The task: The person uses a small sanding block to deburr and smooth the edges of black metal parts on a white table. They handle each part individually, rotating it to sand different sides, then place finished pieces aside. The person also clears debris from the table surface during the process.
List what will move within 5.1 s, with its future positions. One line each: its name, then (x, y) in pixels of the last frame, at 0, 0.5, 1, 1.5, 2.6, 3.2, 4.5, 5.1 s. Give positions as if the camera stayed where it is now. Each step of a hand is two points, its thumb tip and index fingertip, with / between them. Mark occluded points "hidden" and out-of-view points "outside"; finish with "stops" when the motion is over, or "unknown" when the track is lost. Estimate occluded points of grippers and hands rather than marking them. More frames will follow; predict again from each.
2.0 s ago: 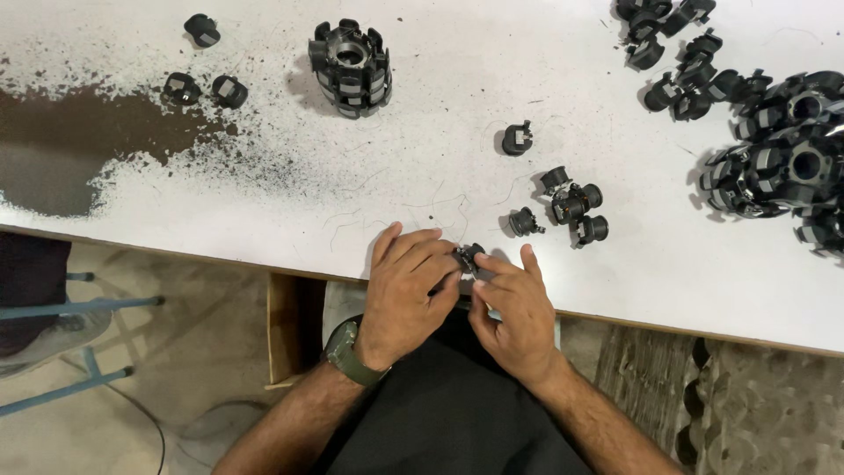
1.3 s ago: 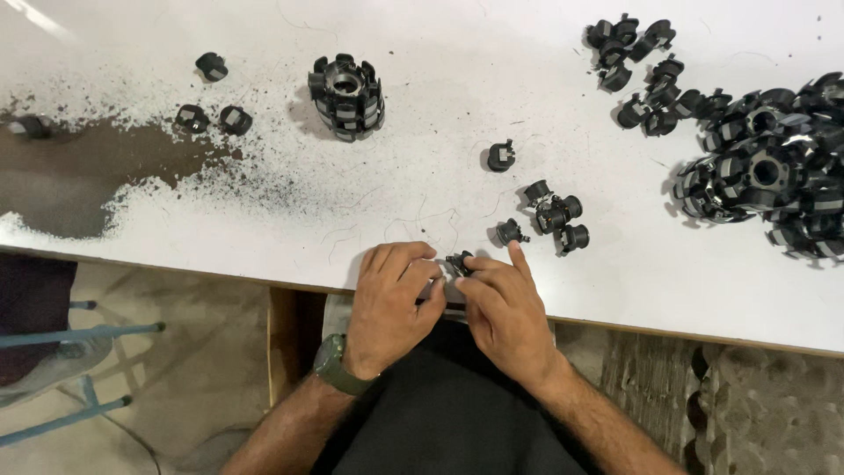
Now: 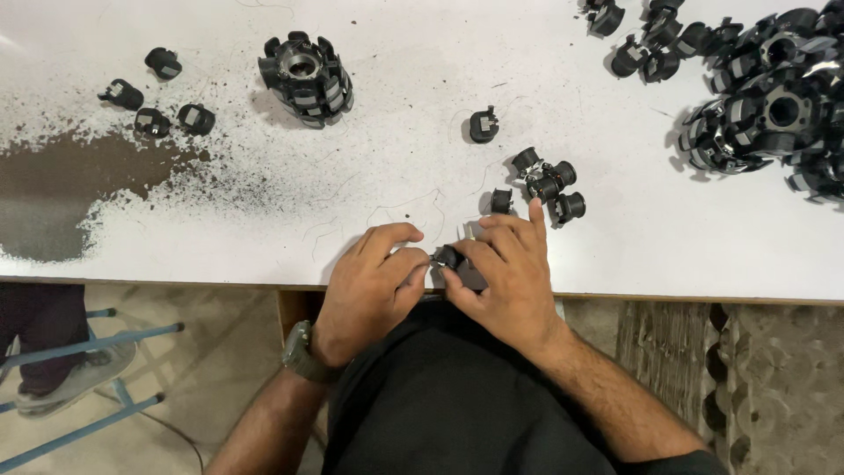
small black plastic bobbin: (447, 259) (445, 261) (458, 259) (459, 255) (526, 193) stops
small black plastic bobbin: (483, 125) (483, 125) (483, 125) (483, 125) (445, 246) (448, 244) (445, 252) (443, 252)
small deburring tool with beige grip: (467, 235) hidden hidden hidden hidden hidden (481, 293) hidden
left hand: (421, 272)/(423, 260) (425, 262)/(426, 253) (446, 272)/(436, 271) (447, 269)/(439, 266) (464, 261)/(439, 227) (434, 255)/(436, 244) (445, 265)/(444, 257) (439, 266)/(437, 259)
right hand: (449, 274)/(458, 248) (449, 277)/(455, 249) (468, 288)/(471, 279) (471, 281)/(470, 272) (471, 274)/(472, 239) (458, 261)/(476, 237) (465, 277)/(464, 269) (466, 279)/(463, 276)

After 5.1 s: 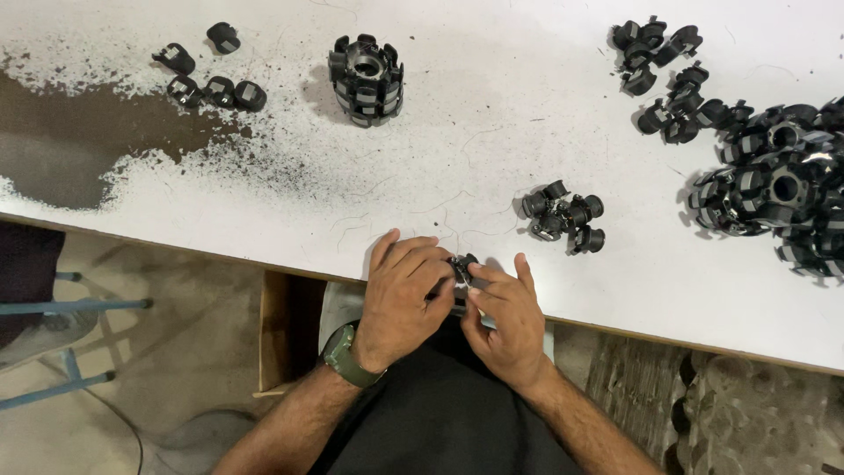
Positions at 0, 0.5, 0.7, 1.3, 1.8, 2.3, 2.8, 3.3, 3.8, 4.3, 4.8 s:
small black plastic bobbin: (464, 268) (468, 268) (469, 265) (471, 268) (471, 269) (473, 271) (469, 273) (466, 274) (473, 275) (473, 273) (491, 257)
small deburring tool with beige grip: hidden hidden hidden (515, 284) (529, 264) (496, 253) (493, 257) (495, 257) (489, 299) (491, 302) (512, 277)
left hand: (449, 282)/(448, 275) (441, 269)/(440, 256) (456, 252)/(445, 254) (465, 258)/(457, 262) (467, 267)/(459, 265) (462, 264)/(458, 261) (453, 286)/(453, 280) (444, 275)/(437, 273) (456, 282)/(449, 282) (459, 284)/(453, 284) (474, 280)/(473, 271)
right hand: (471, 299)/(473, 295) (481, 290)/(475, 280) (501, 276)/(494, 261) (520, 299)/(535, 283) (522, 279)/(530, 271) (467, 288)/(479, 260) (466, 290)/(482, 264) (464, 293)/(479, 261) (486, 306)/(495, 287) (480, 299)/(484, 283) (513, 278)/(520, 263)

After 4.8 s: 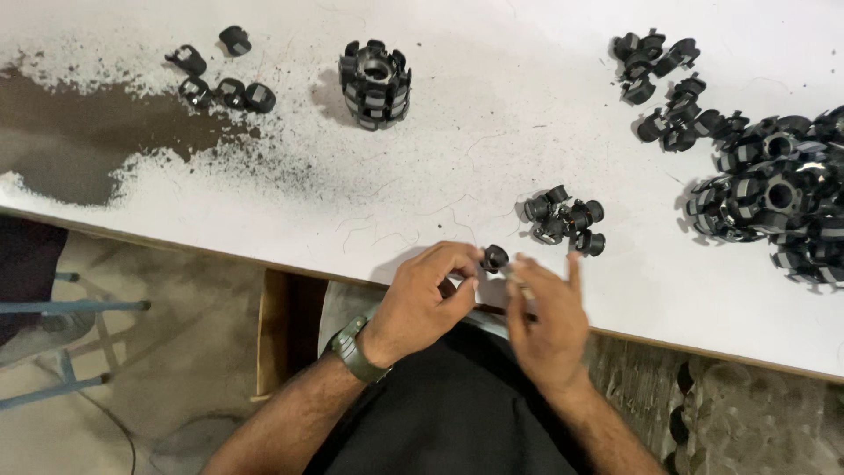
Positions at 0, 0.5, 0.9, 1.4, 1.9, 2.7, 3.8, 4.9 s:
bunch of small black bobbins: (567, 219) (592, 202) (651, 114) stops
small deburring tool with beige grip: (513, 280) (668, 264) (650, 264) (534, 252) (512, 251) (563, 258) (516, 291) (517, 290)
black stator core with metal hub: (374, 71) (374, 71) (374, 71) (374, 71) (377, 111) (480, 265) (484, 272) (483, 275)
black stator core with metal hub: (376, 92) (376, 92) (376, 92) (376, 92) (377, 131) (390, 178) stops
black stator core with metal hub: (377, 111) (377, 111) (377, 111) (377, 111) (378, 148) (391, 195) stops
left hand: (475, 282)/(474, 273) (613, 246)/(620, 188) (543, 188)/(533, 129) (312, 234)/(284, 179) (339, 120)/(313, 84) (475, 304)/(497, 216) (485, 277)/(480, 262) (481, 277)/(475, 274)
right hand: (514, 281)/(521, 265) (658, 268)/(674, 261) (640, 265)/(649, 258) (529, 259)/(527, 247) (510, 258)/(509, 251) (554, 272)/(579, 253) (508, 292)/(520, 281) (505, 289)/(515, 278)

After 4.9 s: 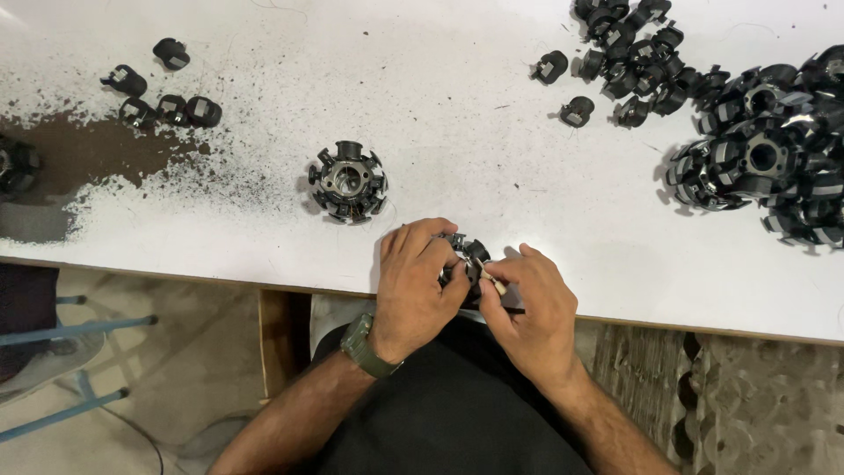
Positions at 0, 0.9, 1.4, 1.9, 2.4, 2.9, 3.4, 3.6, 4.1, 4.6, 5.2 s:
left hand: (459, 269)/(452, 267) (463, 275)/(461, 263) (461, 272)/(457, 263) (456, 270)/(454, 261) (457, 268)/(457, 260) (457, 263)/(446, 239) (449, 255)/(448, 243) (443, 258)/(442, 247) (450, 262)/(450, 246) (441, 272)/(439, 263) (448, 276)/(446, 260)
right hand: (483, 280)/(491, 269) (482, 286)/(489, 273) (483, 283)/(488, 272) (483, 284)/(488, 273) (481, 277)/(484, 266) (487, 267)/(495, 258) (486, 265)/(496, 257) (484, 266)/(494, 257) (476, 284)/(482, 274) (475, 283)/(481, 272) (469, 284)/(474, 273)

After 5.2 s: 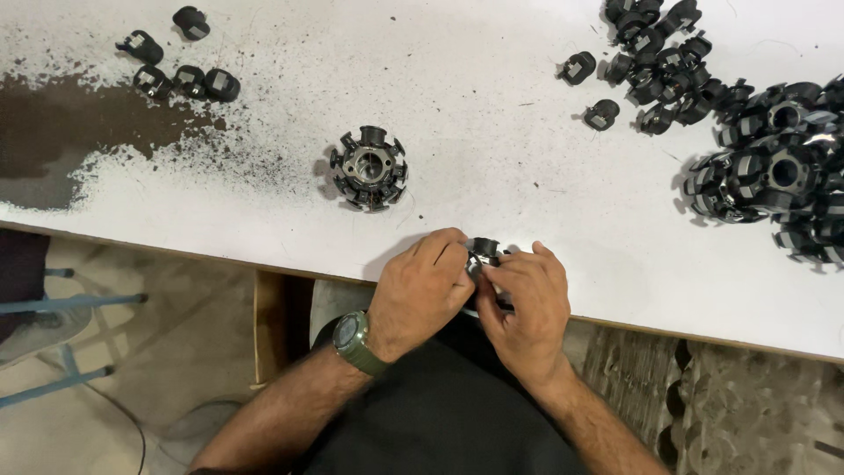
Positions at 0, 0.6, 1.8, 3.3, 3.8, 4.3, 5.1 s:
small deburring tool with beige grip: (492, 281) (570, 228) (491, 272) (497, 273) (497, 276) (494, 272) (498, 262)
black stator core with metal hub: (477, 270) (552, 222) (578, 210) stops
black stator core with metal hub: (368, 166) (373, 157) (458, 254) stops
left hand: (459, 270)/(458, 254) (420, 178)/(335, 88) (456, 257)/(453, 247) (465, 259)/(462, 249) (457, 258)/(453, 252) (458, 255)/(454, 251) (440, 248)/(439, 238)
right hand: (479, 280)/(487, 269) (556, 225)/(568, 219) (481, 268)/(489, 256) (487, 272)/(496, 261) (485, 272)/(493, 263) (484, 269)/(488, 256) (484, 259)/(492, 250)

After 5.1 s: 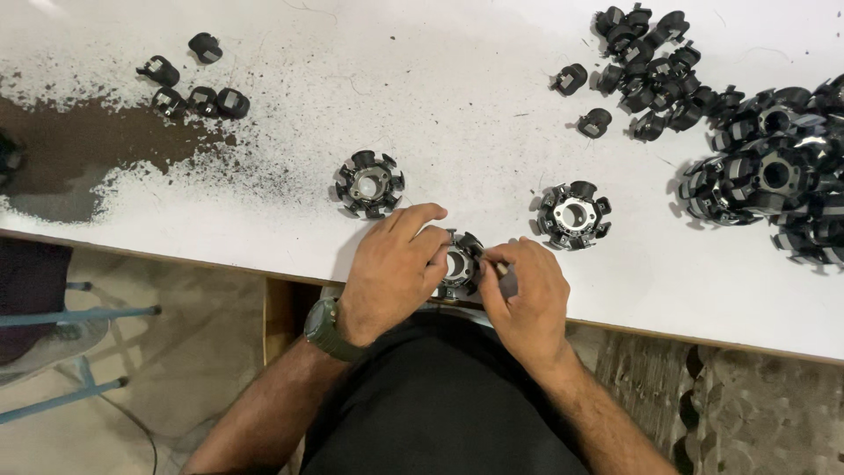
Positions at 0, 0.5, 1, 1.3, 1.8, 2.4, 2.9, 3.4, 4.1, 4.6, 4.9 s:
small deburring tool with beige grip: (498, 267) (490, 277) (489, 279) (487, 280) (484, 286) (519, 267) (622, 219) (498, 269) (462, 265) (476, 269) (470, 270)
black stator core with metal hub: (454, 264) (457, 267) (461, 271) (462, 271) (463, 271) (494, 260) (596, 216) stops
black stator core with metal hub: (369, 185) (369, 185) (369, 185) (369, 185) (369, 185) (369, 185) (403, 200) (426, 252) stops
left hand: (442, 254)/(440, 244) (449, 246)/(445, 234) (437, 263)/(441, 242) (440, 265)/(440, 251) (442, 268)/(441, 256) (398, 273)/(395, 272) (435, 227)/(396, 142) (435, 260)/(422, 244) (436, 262)/(433, 251) stops
right hand: (485, 264)/(492, 255) (478, 273)/(483, 264) (475, 275)/(480, 263) (471, 273)/(475, 265) (471, 275)/(475, 269) (504, 261)/(510, 253) (618, 214)/(633, 209) (494, 276)/(507, 262) (453, 264)/(456, 250) (468, 269)/(477, 258) (462, 268)/(466, 259)

